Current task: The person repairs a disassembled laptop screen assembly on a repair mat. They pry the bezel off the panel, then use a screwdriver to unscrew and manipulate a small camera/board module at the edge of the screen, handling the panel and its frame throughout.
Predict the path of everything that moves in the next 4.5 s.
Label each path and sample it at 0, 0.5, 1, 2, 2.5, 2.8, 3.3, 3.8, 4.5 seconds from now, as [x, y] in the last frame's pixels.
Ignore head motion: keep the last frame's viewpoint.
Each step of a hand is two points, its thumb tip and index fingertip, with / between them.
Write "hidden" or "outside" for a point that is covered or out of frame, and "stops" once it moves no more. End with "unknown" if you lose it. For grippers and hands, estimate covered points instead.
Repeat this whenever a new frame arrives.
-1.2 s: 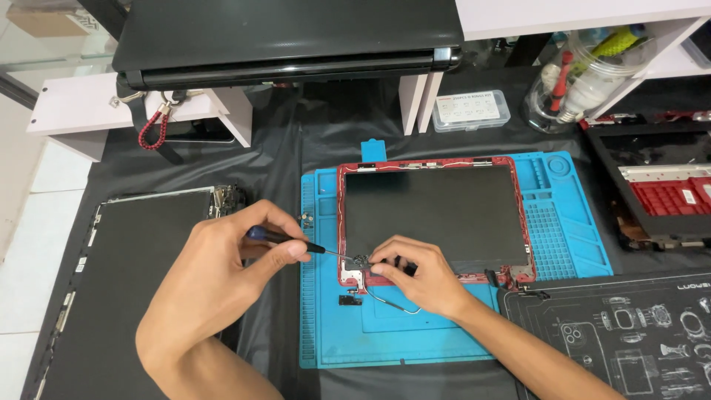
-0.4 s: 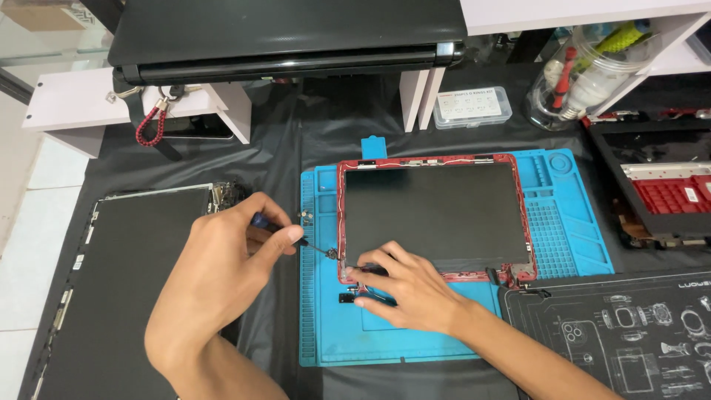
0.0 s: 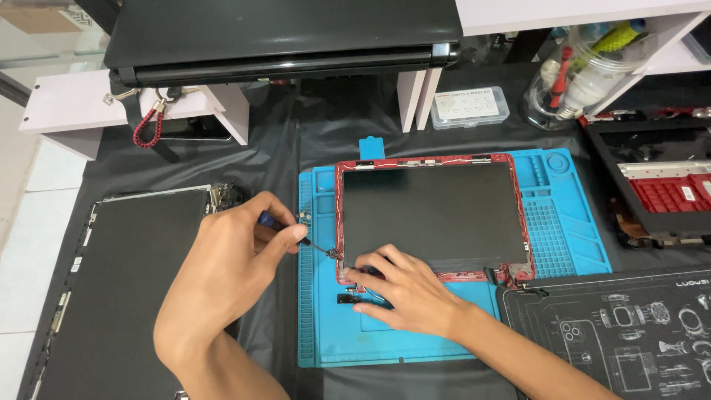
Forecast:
blue-handled screwdriver: [293, 234] [307, 241] [320, 244] [320, 246] [323, 250] [325, 253] [314, 246] [303, 240] [219, 221]
left hand: [301, 228]/[289, 224] [314, 243]/[306, 237] [317, 235]/[312, 225] [314, 221]/[299, 224] [316, 233]/[316, 195] [313, 231]/[312, 204] [301, 228]/[302, 200] [305, 235]/[293, 230] [216, 205]/[206, 212]

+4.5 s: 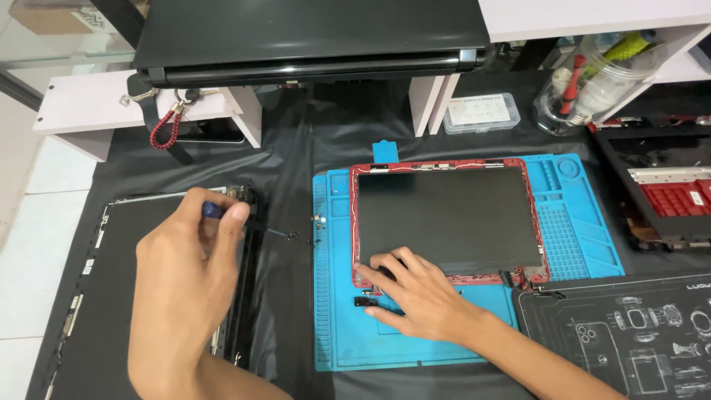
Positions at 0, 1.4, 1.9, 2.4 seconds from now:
blue-handled screwdriver: [244, 221] [259, 220] [271, 222] [331, 224]
left hand: [243, 206]/[231, 213] [255, 197]/[247, 209] [264, 197]/[254, 210] [329, 203]/[317, 215]
right hand: [371, 315]/[359, 266] [327, 260]/[319, 245] [338, 264]/[328, 242] [377, 270]/[376, 266]

